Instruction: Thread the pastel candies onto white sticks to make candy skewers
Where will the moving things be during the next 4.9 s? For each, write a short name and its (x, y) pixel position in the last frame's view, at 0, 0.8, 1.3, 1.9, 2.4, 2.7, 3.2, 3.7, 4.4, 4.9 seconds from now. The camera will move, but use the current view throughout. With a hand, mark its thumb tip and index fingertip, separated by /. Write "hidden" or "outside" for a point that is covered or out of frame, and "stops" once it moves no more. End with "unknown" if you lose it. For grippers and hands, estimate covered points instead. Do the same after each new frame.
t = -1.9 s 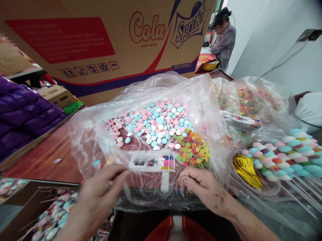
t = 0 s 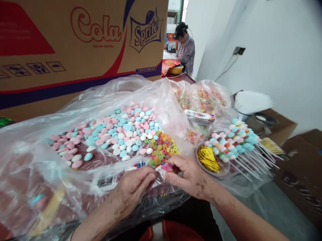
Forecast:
clear printed candy wrapper: (148, 176) (153, 165) (155, 159) (145, 162) (149, 162) (152, 166) (150, 165) (146, 166) (142, 166) (137, 177)
pastel candy skewer: hidden hidden (227, 138) (190, 154) (193, 154) (190, 159) (182, 158) (177, 161) (171, 161) (163, 164)
right hand: (164, 177)/(169, 176) (241, 153)/(240, 156) (249, 154)/(244, 151) (219, 157)/(210, 154) (223, 156)/(215, 154) (217, 155)/(211, 159) (210, 154)/(207, 160) (206, 154)/(204, 162) (199, 156)/(200, 164) (193, 155)/(193, 161)

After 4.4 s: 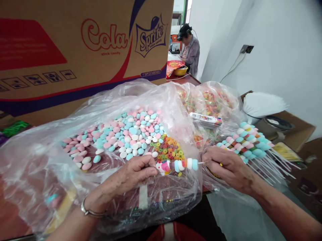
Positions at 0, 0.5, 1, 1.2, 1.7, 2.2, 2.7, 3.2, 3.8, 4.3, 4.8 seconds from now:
clear printed candy wrapper: (149, 170) (144, 181) (143, 192) (143, 191) (139, 191) (138, 191) (139, 197) (140, 193) (144, 195) (146, 194) (148, 186)
pastel candy skewer: (177, 166) (169, 169) (162, 182) (162, 183) (154, 182) (150, 183) (149, 191) (149, 186) (150, 188) (148, 191) (148, 186)
left hand: (159, 171)/(152, 178) (158, 182)/(155, 181) (164, 201)/(167, 192) (165, 202)/(166, 192) (161, 200)/(163, 184) (156, 206)/(160, 189) (151, 228)/(152, 206) (154, 213)/(160, 194) (159, 215)/(163, 196) (167, 195)/(168, 185) unknown
right hand: (206, 161)/(207, 170) (199, 160)/(200, 167) (192, 166)/(195, 175) (187, 170)/(191, 179) (178, 169)/(181, 176) (172, 166)/(176, 173) (171, 172)/(171, 176) (172, 169)/(174, 175) (168, 168)/(173, 173) (164, 170)/(162, 166) (159, 168)/(160, 152)

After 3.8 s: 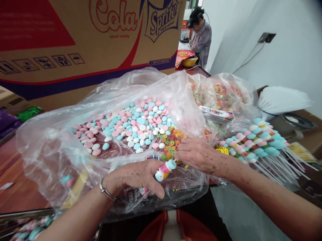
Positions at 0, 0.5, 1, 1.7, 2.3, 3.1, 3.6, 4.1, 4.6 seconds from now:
clear printed candy wrapper: (152, 182) (154, 181) (157, 174) (154, 186) (157, 177) (171, 168) (165, 165) (169, 170) (174, 180)
pastel candy skewer: (158, 176) (157, 179) (157, 174) (156, 183) (158, 176) (172, 168) (166, 164) (170, 168) (175, 177)
left hand: (168, 201)/(170, 184) (175, 184)/(176, 174) unknown
right hand: (177, 158)/(181, 163) (173, 160)/(170, 156) (168, 158)/(168, 143) (171, 164)/(167, 163) (180, 155)/(175, 155) (193, 163)/(193, 165) (227, 155)/(224, 156) (234, 153)/(227, 154) (206, 150)/(200, 150)

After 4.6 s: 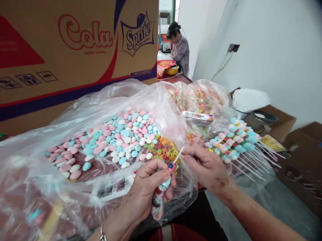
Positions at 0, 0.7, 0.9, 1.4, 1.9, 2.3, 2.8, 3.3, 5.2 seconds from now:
clear printed candy wrapper: (160, 194) (156, 189) (153, 193) (149, 193) (152, 157) (147, 168) (34, 194) hidden hidden
pastel candy skewer: (161, 191) (156, 187) (154, 192) (149, 193) (152, 157) (145, 167) (34, 196) hidden hidden
gold twist tie: (183, 156) (159, 161) (162, 163) hidden hidden hidden hidden hidden hidden
left hand: (171, 170)/(167, 177) (164, 162)/(162, 168) (172, 168)/(168, 172) (167, 184)/(170, 185) (141, 159)/(156, 173) (117, 164)/(139, 200) (52, 194)/(54, 197) (46, 240)/(38, 235) unknown
right hand: (190, 157)/(185, 157) (170, 167)/(168, 172) (170, 177)/(164, 174) (166, 174)/(162, 172) (158, 151)/(152, 156) (147, 160)/(144, 167) (130, 205)/(129, 220) (154, 189)/(151, 198) (162, 172)/(153, 170)

